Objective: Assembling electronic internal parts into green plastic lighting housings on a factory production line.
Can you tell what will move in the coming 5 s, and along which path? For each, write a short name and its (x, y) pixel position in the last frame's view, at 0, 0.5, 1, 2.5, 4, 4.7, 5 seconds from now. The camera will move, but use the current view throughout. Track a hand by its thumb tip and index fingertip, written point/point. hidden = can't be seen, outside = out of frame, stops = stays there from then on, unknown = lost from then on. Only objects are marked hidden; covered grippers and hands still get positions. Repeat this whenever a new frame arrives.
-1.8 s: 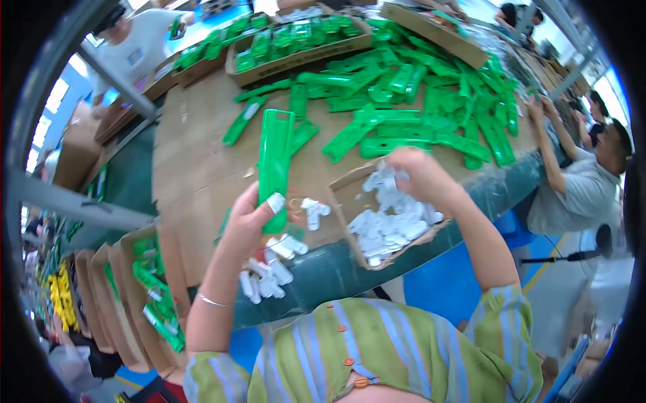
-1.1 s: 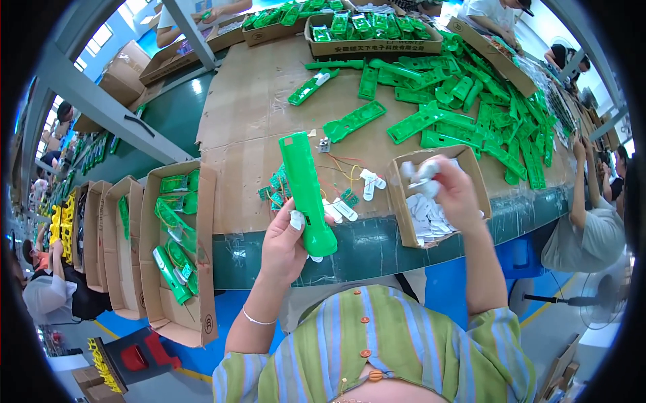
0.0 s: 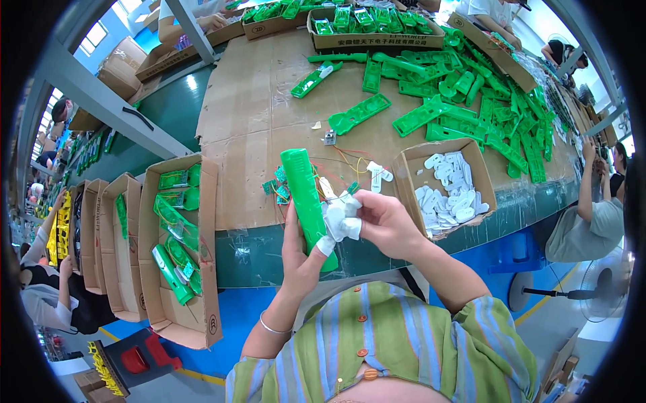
green plastic housing: (308, 209) (302, 228) (258, 218) (270, 186) (288, 176) (289, 191) (307, 202)
white oval plastic switch: (336, 219) (318, 245) (265, 234) (273, 215) (278, 208) (297, 234) (302, 242)
circuit board with wired white module: hidden hidden (305, 153) (294, 210) (296, 203) (317, 229) (327, 217)
left hand: (328, 239)/(298, 196) (313, 248)/(289, 211) (265, 239)/(253, 208) (270, 223)/(290, 197) (290, 215)/(276, 174) (323, 234)/(309, 205) (321, 245)/(303, 202)
right hand: (344, 227)/(342, 219) (333, 236)/(328, 231) (312, 146)/(304, 140) (315, 231)/(305, 217) (369, 220)/(358, 216) (323, 239)/(330, 218) (345, 208)/(337, 186)

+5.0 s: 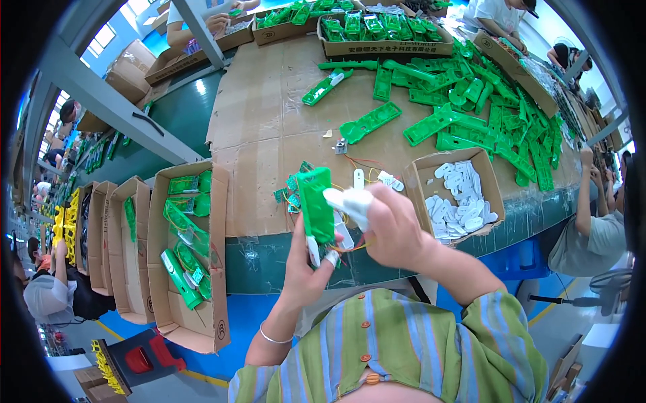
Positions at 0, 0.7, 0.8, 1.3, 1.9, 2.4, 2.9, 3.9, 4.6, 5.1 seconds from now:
green plastic housing: (317, 210) (328, 248) (318, 246) (291, 228) (195, 187) (191, 266) stops
green plastic housing: (370, 122) (370, 122) (370, 122) (370, 122) (361, 127) (326, 175) (323, 189) (323, 223) (312, 211) (275, 200)
white oval plastic switch: (313, 251) (308, 275) (299, 272) (275, 258) (191, 200) hidden hidden hidden hidden hidden
white oval plastic switch: hidden hidden hidden hidden hidden hidden hidden (346, 245) (329, 230) (291, 217)
circuit board with wired white module: (338, 227) (324, 261) (314, 261) (288, 239) (201, 192) hidden hidden hidden hidden hidden
left hand: (331, 254)/(314, 211) (331, 291)/(323, 237) (326, 286)/(317, 237) (302, 265)/(297, 223) (211, 201)/(187, 183) (306, 195)/(325, 189) (335, 222)/(310, 186) (340, 260)/(314, 212) (327, 241)/(304, 205) (295, 224)/(278, 197)
right hand: (356, 218)/(349, 197) (342, 204)/(330, 186) (339, 221)/(325, 199) (303, 196)/(289, 170) (374, 135)/(348, 113) (352, 178)/(335, 161) (465, 187)/(458, 180) (350, 242)/(353, 220) (332, 225)/(338, 211) (352, 140)/(350, 133)

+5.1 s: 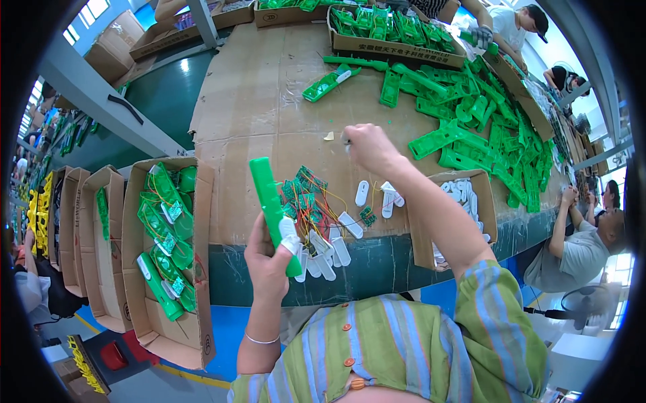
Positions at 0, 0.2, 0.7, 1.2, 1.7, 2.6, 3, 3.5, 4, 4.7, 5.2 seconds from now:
green plastic housing: (275, 215) (259, 201) (282, 219) (286, 217) (293, 224) (322, 228) (300, 229) (298, 216) (294, 229) (339, 246) (343, 250)
white oval plastic switch: (288, 231) (273, 218) (308, 242) (279, 242) (279, 252) (303, 269) (282, 254) (287, 249) (302, 271) (321, 277) (316, 276)
circuit board with wired white module: (347, 142) (348, 166) (324, 213) (298, 243) (300, 251) (323, 267) (312, 247) (315, 243) (325, 260) (337, 266) (335, 268)
left hand: (292, 239)/(273, 206) (278, 222)/(272, 194) (308, 240)/(275, 201) (269, 256)/(291, 224) (278, 262)/(295, 232) (324, 267)/(318, 243) (311, 264)/(302, 217) (320, 253)/(312, 227) (331, 264)/(306, 233) (335, 280)/(331, 239) (338, 292)/(336, 246)
right hand: (353, 147)/(352, 139) (355, 164)/(351, 151) (337, 206)/(332, 191) (315, 240)/(308, 229) (323, 272)/(319, 261) (343, 270)/(338, 242) (343, 282)/(322, 254) (373, 216)/(379, 204) (335, 277)/(347, 255) (364, 213)/(354, 186) (358, 229)/(349, 201)

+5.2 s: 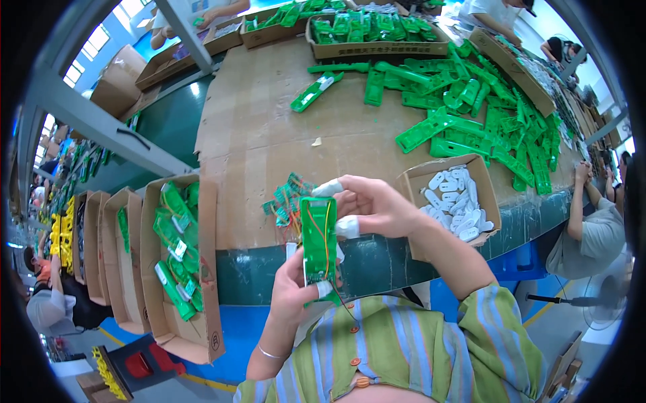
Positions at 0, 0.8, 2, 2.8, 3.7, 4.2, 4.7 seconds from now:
green plastic housing: (319, 245) (168, 254) (179, 281) stops
green plastic housing: (421, 132) (424, 135) (336, 213) (249, 225) (294, 212) (284, 216) (293, 213)
white oval plastic switch: hidden hidden (345, 235) (263, 238) (289, 232) (276, 239) (279, 239)
circuit board with wired white module: (319, 263) (174, 257) hidden hidden hidden hidden hidden
circuit board with wired white module: (357, 214) (357, 214) (357, 214) (357, 214) (312, 231) (315, 232) (294, 245)
left hand: (325, 287)/(323, 244) (174, 260)/(151, 251) (355, 254)/(313, 203) (268, 248)/(264, 223) (283, 240)/(302, 215) (280, 246)/(282, 215) (271, 246)/(292, 222)
right hand: (335, 224)/(323, 198) (432, 133)/(418, 118) (352, 231)/(348, 219) (364, 195)/(350, 189) (329, 233)/(325, 218) (329, 233)/(331, 222) (314, 244)/(308, 234)

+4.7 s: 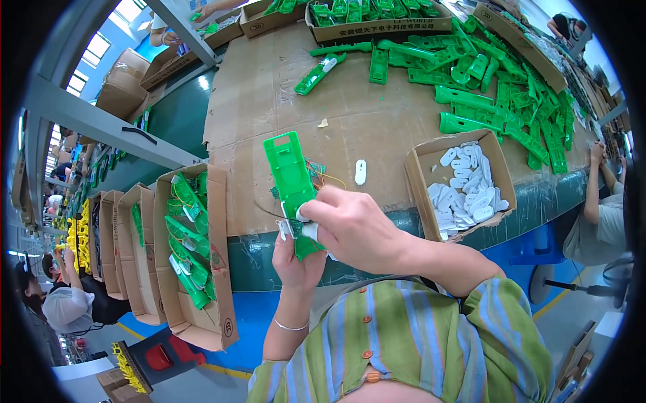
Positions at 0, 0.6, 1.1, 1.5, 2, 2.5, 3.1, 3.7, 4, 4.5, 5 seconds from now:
green plastic housing: (294, 191) (296, 195) (299, 200) (281, 199) (273, 203) (285, 190) (285, 204) (286, 203) (331, 222) (344, 235) (314, 215)
white oval plastic switch: (287, 221) (295, 227) (294, 241) (275, 230) (270, 229) (284, 230) (299, 244) (301, 245) (328, 258) (327, 265) (303, 246)
circuit board with wired white module: (301, 226) (308, 228) (316, 240) (304, 233) (297, 225) (304, 221) (318, 237) (320, 238) (342, 238) (343, 254) (316, 233)
left hand: (279, 228)/(300, 203) (293, 236)/(300, 209) (315, 243)/(303, 215) (296, 237)/(303, 213) (301, 234)/(289, 191) (310, 235)/(292, 202) (332, 239)/(306, 203) (330, 243)/(301, 217) (343, 257)/(322, 214) (352, 280)/(342, 223) (329, 261)/(325, 217)
right hand: (321, 224)/(314, 213) (330, 246)/(322, 231) (334, 240)/(333, 219) (345, 257)/(322, 232) (374, 214)/(342, 186) (382, 194)/(371, 189) (333, 253)/(331, 231) (335, 253)/(327, 229) (349, 205)/(334, 185) (351, 187)/(345, 170) (320, 186)/(307, 168)

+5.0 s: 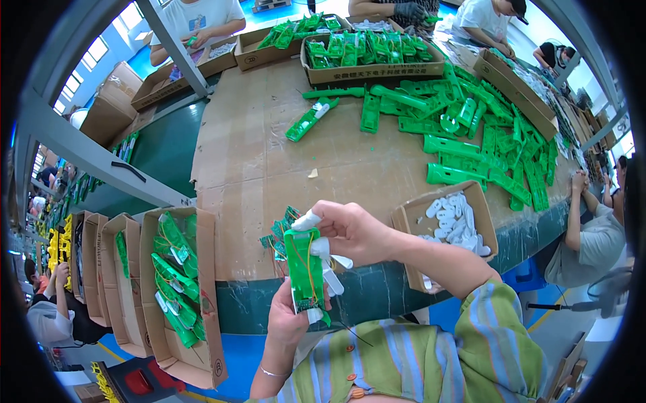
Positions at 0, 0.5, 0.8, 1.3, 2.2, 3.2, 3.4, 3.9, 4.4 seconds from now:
green plastic housing: (306, 272) (160, 272) (164, 287) hidden hidden hidden hidden hidden hidden
green housing with white switch: (310, 119) (307, 125) (195, 186) hidden hidden hidden hidden hidden hidden
green plastic housing: (333, 93) (333, 93) (333, 93) (348, 109) (311, 243) (329, 284) (328, 288) (306, 290) (309, 291)
white oval plastic switch: hidden hidden hidden hidden hidden (343, 296) (341, 300) (327, 303) (326, 301)
circuit board with wired white module: (308, 289) (168, 282) hidden hidden hidden hidden hidden hidden hidden
left hand: (320, 313)/(315, 272) (172, 282)/(145, 273) (165, 295)/(152, 293) (187, 289)/(164, 271) (337, 285)/(314, 237) (348, 311)/(320, 264) (345, 315)/(323, 267) (336, 310)/(315, 273) (326, 315)/(309, 271)
right hand: (313, 248)/(301, 230) (324, 128)/(309, 114) (231, 192)/(221, 174) (345, 120)/(333, 105) (430, 249)/(423, 242) (344, 293)/(346, 268) (342, 295)/(343, 272) (326, 297)/(325, 274) (328, 298)/(329, 276)

